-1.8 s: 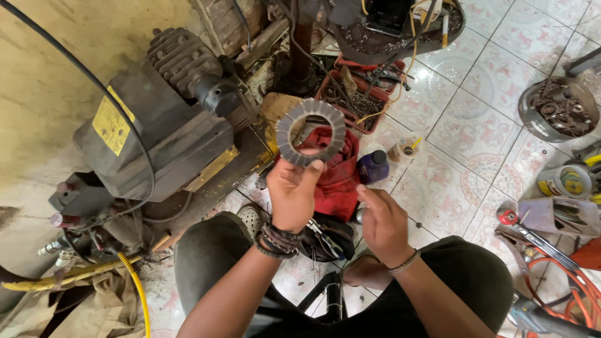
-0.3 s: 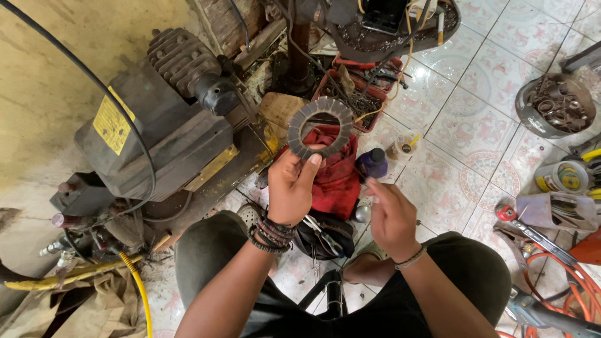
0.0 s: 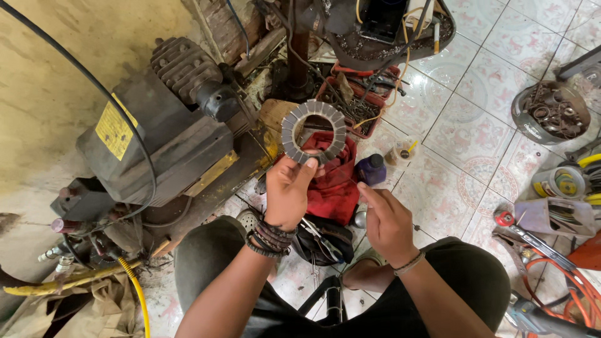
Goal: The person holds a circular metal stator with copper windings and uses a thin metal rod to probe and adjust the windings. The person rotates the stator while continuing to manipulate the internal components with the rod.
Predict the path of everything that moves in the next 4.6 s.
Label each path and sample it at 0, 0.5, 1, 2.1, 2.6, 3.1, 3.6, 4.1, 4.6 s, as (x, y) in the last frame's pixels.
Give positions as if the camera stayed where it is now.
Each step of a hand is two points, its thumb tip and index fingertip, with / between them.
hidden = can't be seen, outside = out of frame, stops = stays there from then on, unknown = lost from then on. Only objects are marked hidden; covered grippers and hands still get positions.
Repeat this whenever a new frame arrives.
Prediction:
gray slotted metal ring (stator): (314, 132) (305, 128) (301, 129) (318, 137) (305, 131) (314, 135) (303, 130) (320, 139) (299, 128)
left hand: (312, 161)/(316, 154) (304, 159)/(307, 153) (300, 159)/(305, 153) (316, 164)/(320, 158) (303, 162)/(308, 157) (313, 162)/(317, 156) (303, 157)/(308, 152) (319, 165)/(323, 160) (301, 155)/(308, 151)

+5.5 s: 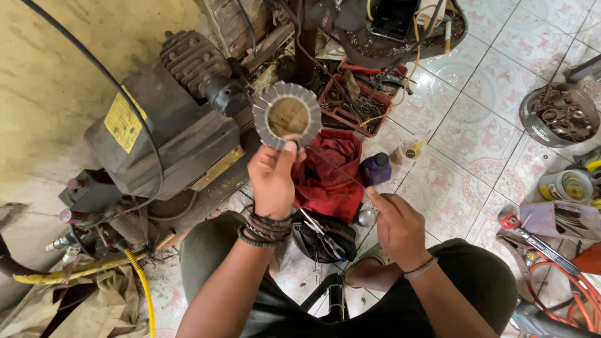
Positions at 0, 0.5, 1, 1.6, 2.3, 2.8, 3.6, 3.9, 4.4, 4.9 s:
gray slotted metal ring (stator): (287, 116) (296, 117) (298, 120) (319, 131) (313, 130) (326, 134) (288, 114) (306, 120) (313, 124) (309, 124)
thin metal rod: (339, 170) (341, 171) (343, 170) (348, 174) (345, 173) (349, 175) (353, 174) (356, 164) (354, 164) (350, 170)
left hand: (291, 143)/(296, 138) (295, 149)/(299, 141) (301, 148)/(306, 139) (314, 161)/(319, 158) (310, 155)/(318, 151) (322, 159)/(328, 157) (288, 145)/(292, 140) (304, 148)/(309, 140) (308, 154)/(313, 146) (307, 154)/(310, 148)
right hand: (385, 206)/(370, 189) (386, 205)/(371, 189) (384, 205)/(370, 187) (380, 202)/(366, 184) (382, 204)/(366, 186) (380, 201)/(364, 184) (393, 203)/(377, 185) (392, 200)/(381, 182) (388, 199)/(374, 181) (385, 200)/(368, 184)

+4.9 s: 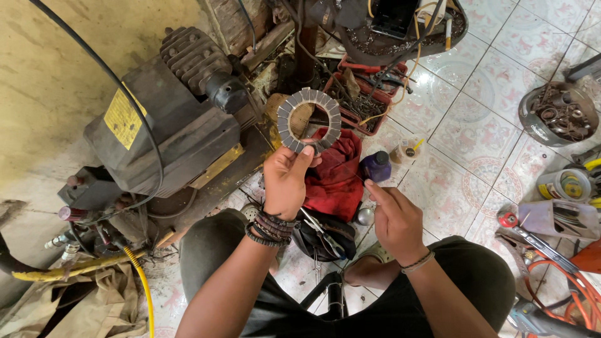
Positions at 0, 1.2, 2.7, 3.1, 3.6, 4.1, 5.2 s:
gray slotted metal ring (stator): (309, 122) (326, 132) (291, 130) (296, 133) (310, 138) (276, 125) (300, 120)
left hand: (307, 152)/(310, 146) (324, 158)/(328, 155) (312, 149)/(308, 140) (314, 154)/(313, 146) (322, 160)/(321, 150) (294, 146)/(293, 136) (302, 147)/(304, 139)

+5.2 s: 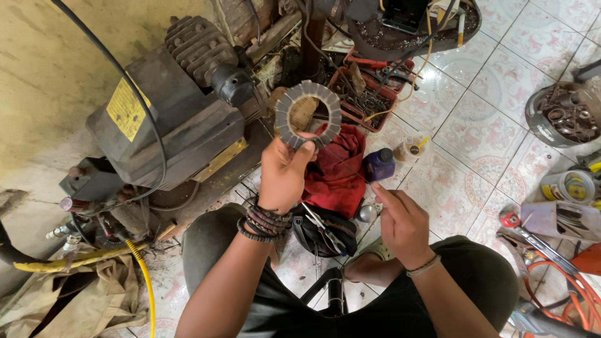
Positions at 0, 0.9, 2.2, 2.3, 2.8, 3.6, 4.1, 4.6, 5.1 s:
gray slotted metal ring (stator): (308, 115) (324, 127) (308, 117) (306, 116) (301, 112) (309, 120) (307, 118) (288, 106) (301, 112)
left hand: (309, 143)/(311, 136) (322, 152)/(325, 148) (310, 145)/(313, 139) (307, 142)/(311, 135) (303, 140)/(307, 133) (312, 146)/(316, 140) (309, 145)/(313, 140) (293, 134)/(296, 126) (304, 140)/(306, 132)
right hand: (389, 201)/(374, 184) (387, 200)/(371, 183) (393, 201)/(378, 186) (394, 201)/(379, 185) (395, 201)/(380, 186) (390, 202)/(375, 186) (394, 201)/(378, 185) (405, 200)/(389, 182) (395, 199)/(380, 182)

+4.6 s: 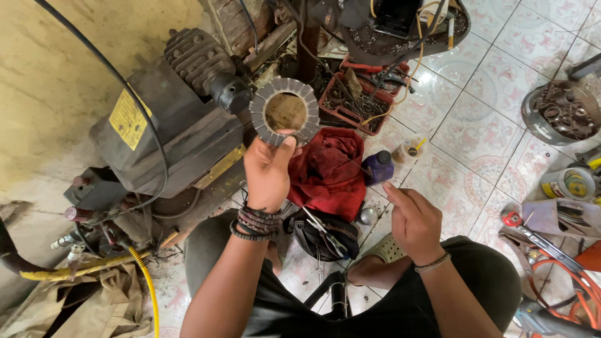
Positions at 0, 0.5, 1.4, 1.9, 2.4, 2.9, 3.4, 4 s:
gray slotted metal ring (stator): (285, 112) (297, 117) (317, 128) (317, 129) (330, 137) (335, 139) (290, 115) (301, 119)
left hand: (290, 138)/(292, 131) (301, 144)/(303, 136) (317, 155)/(320, 151) (317, 156)/(321, 153) (325, 162)/(329, 160) (332, 165)/(335, 163) (295, 141)/(297, 132) (303, 144)/(306, 136)
right hand: (402, 200)/(386, 184) (393, 200)/(377, 184) (391, 200)/(375, 182) (391, 201)/(375, 185) (389, 200)/(372, 185) (387, 199)/(371, 184) (401, 201)/(385, 186) (397, 200)/(381, 185)

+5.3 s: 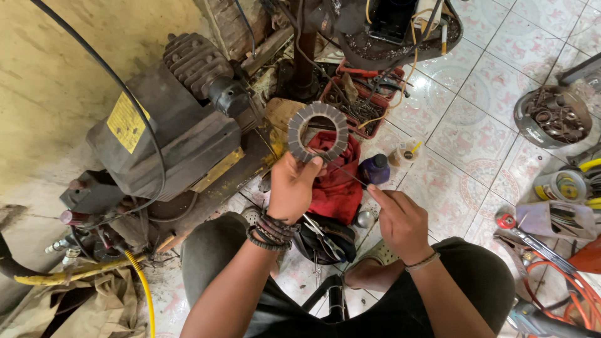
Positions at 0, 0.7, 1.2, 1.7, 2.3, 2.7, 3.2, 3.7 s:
gray slotted metal ring (stator): (318, 134) (304, 125) (325, 137) (324, 136) (324, 135) (323, 133) stops
thin metal rod: (346, 173) (357, 164) (356, 168) (355, 167) (355, 168) (354, 165) (354, 163) (352, 159)
left hand: (317, 157)/(319, 152) (304, 151)/(308, 144) (316, 156)/(321, 152) (316, 153)/(320, 150) (321, 154)/(326, 150) (322, 155)/(328, 156) (323, 153)/(330, 150) (328, 151)/(333, 146)
right hand: (387, 201)/(370, 185) (396, 198)/(382, 180) (394, 199)/(378, 182) (394, 199)/(382, 184) (393, 200)/(379, 181) (389, 198)/(376, 178) (383, 195)/(373, 173) (375, 189)/(366, 167)

